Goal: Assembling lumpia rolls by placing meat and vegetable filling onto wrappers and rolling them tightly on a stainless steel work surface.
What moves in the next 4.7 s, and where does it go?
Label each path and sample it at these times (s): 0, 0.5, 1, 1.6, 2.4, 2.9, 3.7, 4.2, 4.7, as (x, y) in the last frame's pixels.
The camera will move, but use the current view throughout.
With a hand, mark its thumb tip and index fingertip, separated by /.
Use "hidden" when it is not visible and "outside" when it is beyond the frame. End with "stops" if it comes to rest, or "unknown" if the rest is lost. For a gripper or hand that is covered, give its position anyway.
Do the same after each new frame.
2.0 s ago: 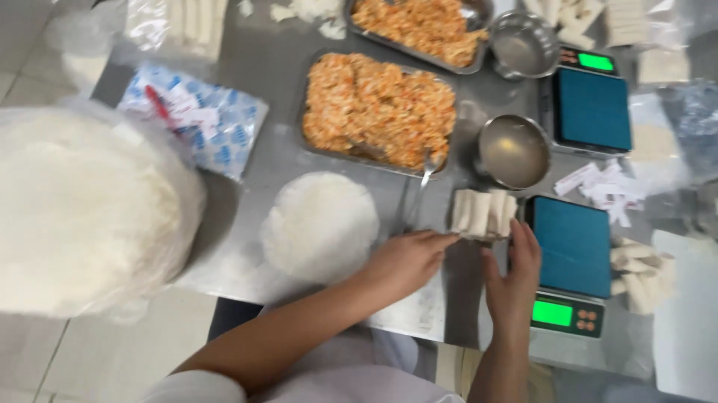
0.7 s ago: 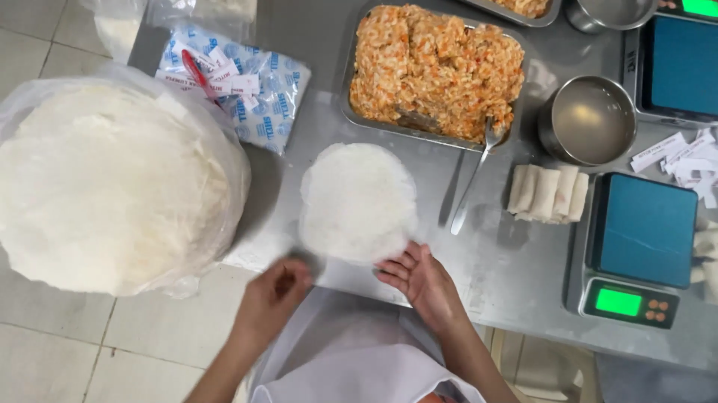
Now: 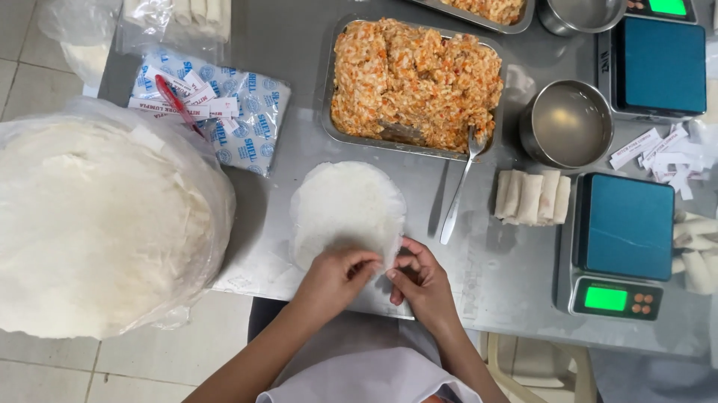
metal fork: (461, 185) (461, 185) (461, 185) (461, 185) (461, 185) (461, 185) (461, 185) (465, 165) (471, 160)
lumpia wrapper / roll: (348, 216) (350, 214) (355, 216) (362, 226) (381, 268) (369, 271) (414, 261) (336, 208) (396, 221)
lumpia wrapper / roll: hidden hidden hidden (360, 218) (358, 219) (344, 219) (117, 248) (77, 236) (77, 236)
left hand: (374, 267)/(377, 260) (375, 260)/(378, 267) (372, 257)/(377, 244) (383, 268)/(381, 267) (361, 257)/(377, 240) (380, 244)/(376, 228) (22, 193)/(42, 197) (327, 236)/(318, 206) (363, 214)/(348, 191)
right hand: (390, 273)/(397, 240) (380, 269)/(404, 223) (393, 269)/(408, 223) (405, 263)/(404, 266) (411, 249)/(404, 236) (392, 238)/(392, 225) (463, 236)/(452, 244) (449, 201)/(457, 181) (503, 202)/(491, 173)

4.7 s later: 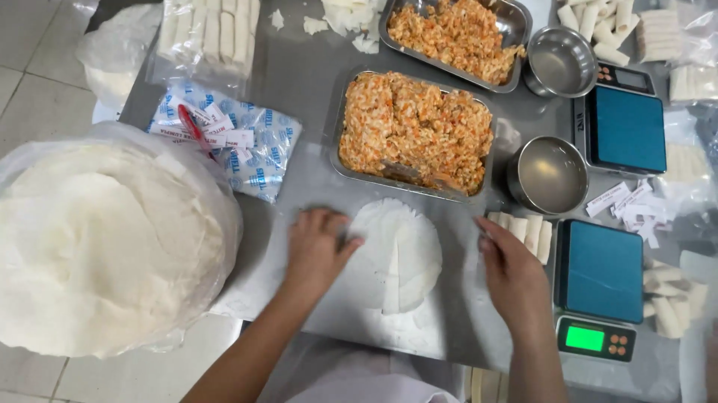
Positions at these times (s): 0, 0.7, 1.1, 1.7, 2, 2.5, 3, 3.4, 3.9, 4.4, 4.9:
metal fork: (462, 204) (436, 181) (429, 193) (403, 289) (384, 261) (478, 224) stops
lumpia wrapper / roll: (390, 255) (360, 233) (356, 237) (356, 235) (353, 240) (345, 243) (346, 267) (353, 253) (359, 253) (359, 251) (360, 294)
left hand: (360, 246)/(346, 223) (348, 267)/(351, 259) (351, 296)/(349, 286) (351, 288)/(347, 285) (351, 299)/(347, 299) (350, 280)/(353, 271) (314, 283)/(314, 277) (320, 281)/(333, 274) (353, 283)/(368, 264) (344, 284)/(365, 277) (358, 330)/(362, 331)
right hand: (490, 244)/(480, 217) (491, 203)/(471, 194) (457, 206)/(439, 188) (442, 304)/(421, 291) (416, 277)/(400, 261) (359, 284)/(352, 262) (367, 290)/(364, 272) (338, 282)/(333, 252) (370, 289)/(365, 282) (524, 200)/(527, 191) (371, 303)/(364, 248)

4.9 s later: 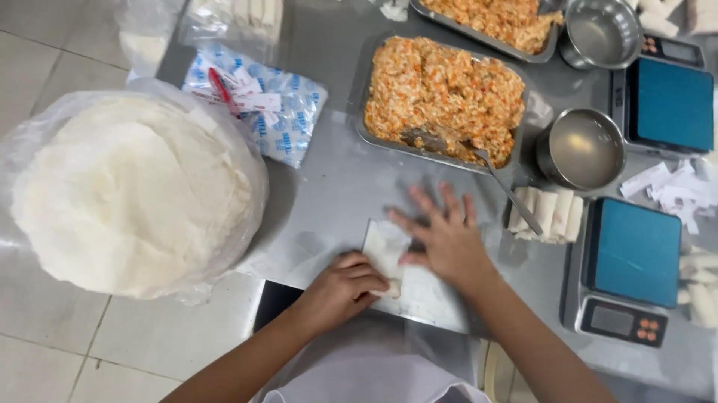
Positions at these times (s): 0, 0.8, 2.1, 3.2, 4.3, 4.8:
lumpia wrapper / roll: (385, 257) (393, 242) (531, 259) stops
lumpia wrapper / roll: (126, 201) (126, 201) (141, 189) (396, 221) (389, 237) (306, 298)
thin round white wrapper: hidden hidden hidden (275, 248) hidden (381, 184)
left hand: (382, 291)/(386, 291) (388, 262)/(381, 256) (168, 202)/(170, 201) (369, 140)/(362, 149) (422, 260)/(423, 254) (245, 284)/(296, 264)
right hand: (395, 267)/(390, 212) (391, 268)/(395, 260) (513, 274)/(541, 264) (504, 194)/(519, 179) (472, 223)/(421, 222) (397, 241)/(357, 166)

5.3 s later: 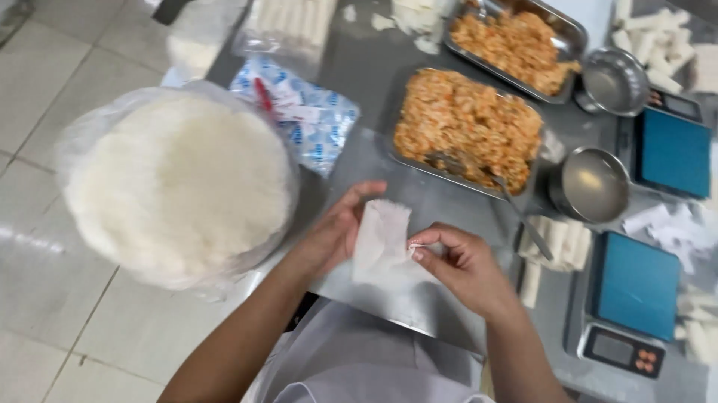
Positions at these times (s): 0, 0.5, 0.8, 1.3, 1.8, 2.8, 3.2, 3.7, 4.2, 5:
metal fork: (522, 216) (522, 216) (516, 208) (473, 174) (503, 170) (430, 271) (498, 177) (425, 274) (523, 219) (523, 219)
lumpia wrapper / roll: (384, 244) (462, 218) (427, 246) (410, 239) (408, 237) (412, 235) (411, 239) (407, 238) (414, 234) (403, 237)
left hand: (344, 217)/(383, 189) (448, 246)/(464, 245) (393, 269)/(397, 260) (400, 215)/(402, 207) (394, 202)/(398, 195) (398, 275)/(390, 277) (397, 280)/(387, 283) (392, 280)/(382, 286) (410, 241)/(412, 236) (378, 246)/(380, 244)
right hand: (414, 252)/(409, 250) (509, 268)/(503, 251) (522, 231)/(536, 208) (496, 194)/(477, 182) (549, 203)/(526, 186) (466, 304)/(443, 278) (545, 210)/(521, 190) (463, 306)/(440, 279) (427, 255)/(419, 248) (391, 262)/(388, 254)

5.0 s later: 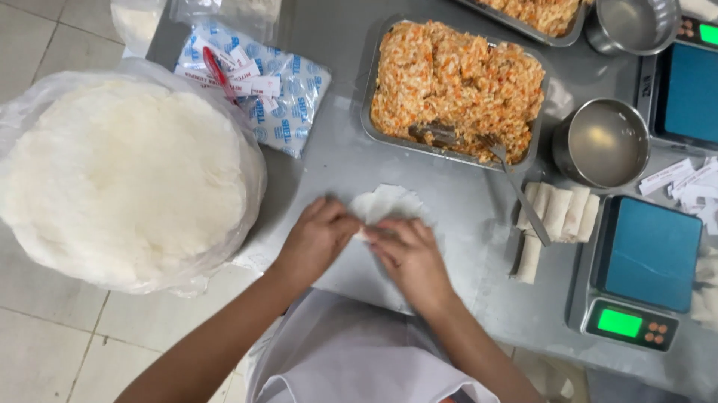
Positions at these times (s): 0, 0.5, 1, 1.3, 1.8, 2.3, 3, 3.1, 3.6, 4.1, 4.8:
lumpia wrapper / roll: (384, 218) (398, 219) (403, 211) (412, 211) (390, 245) (386, 253) (395, 236) (390, 243) (390, 226) (498, 253) (529, 245)
thin round white wrapper: (123, 182) (123, 182) (123, 182) (123, 182) (123, 182) (123, 182) (123, 182) (123, 182) (123, 182) (123, 182) (334, 199)
left hand: (357, 230)/(359, 227) (396, 250)/(404, 245) (398, 246)/(421, 219) (391, 243)/(402, 236) (383, 280)/(391, 272) (389, 277)/(386, 258) (393, 249)/(391, 242) (379, 249)/(387, 236) (371, 232)/(390, 218) (253, 246)/(229, 194) (388, 256)/(385, 249)
right hand: (371, 247)/(367, 239) (396, 257)/(401, 221) (400, 252)/(433, 212) (547, 170)/(587, 147) (398, 308)/(385, 246) (387, 281)/(386, 267) (391, 253)/(394, 238) (392, 254)/(395, 235) (399, 245)/(398, 223) (489, 272)/(509, 264) (472, 280)/(427, 252)

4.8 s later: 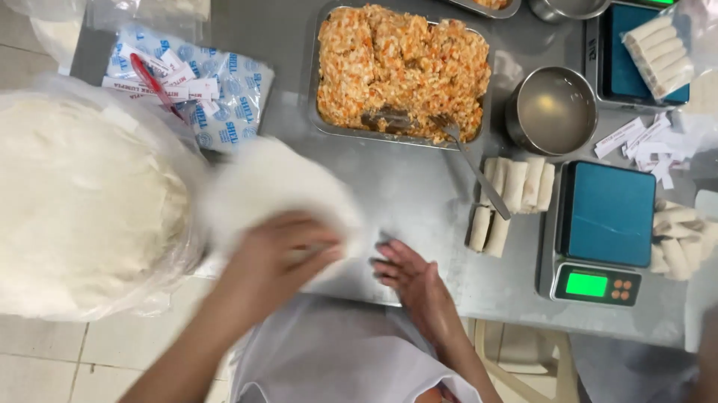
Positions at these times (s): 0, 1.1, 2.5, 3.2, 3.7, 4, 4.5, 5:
metal fork: (477, 170) (477, 170) (477, 170) (477, 170) (477, 170) (477, 170) (465, 150) (365, 127)
thin round white wrapper: (280, 201) (355, 214) (367, 218) (198, 248) (68, 213) stops
thin round white wrapper: (280, 201) (357, 218) (373, 253) (372, 272) (448, 251) (432, 280) (388, 228) (388, 228)
left hand: (340, 254)/(338, 247) (391, 269)/(385, 274) (373, 219)/(386, 209) (124, 214)/(96, 246) (356, 236)/(362, 221) (419, 241)/(416, 239) (353, 206)/(351, 207) (326, 135)/(311, 112)
right hand: (436, 266)/(391, 243) (404, 259)/(405, 238) (410, 230)/(407, 216) (435, 222)/(424, 221) (490, 222)/(489, 221) (455, 263)/(461, 234) (479, 181)/(481, 156) (398, 155)/(377, 140)

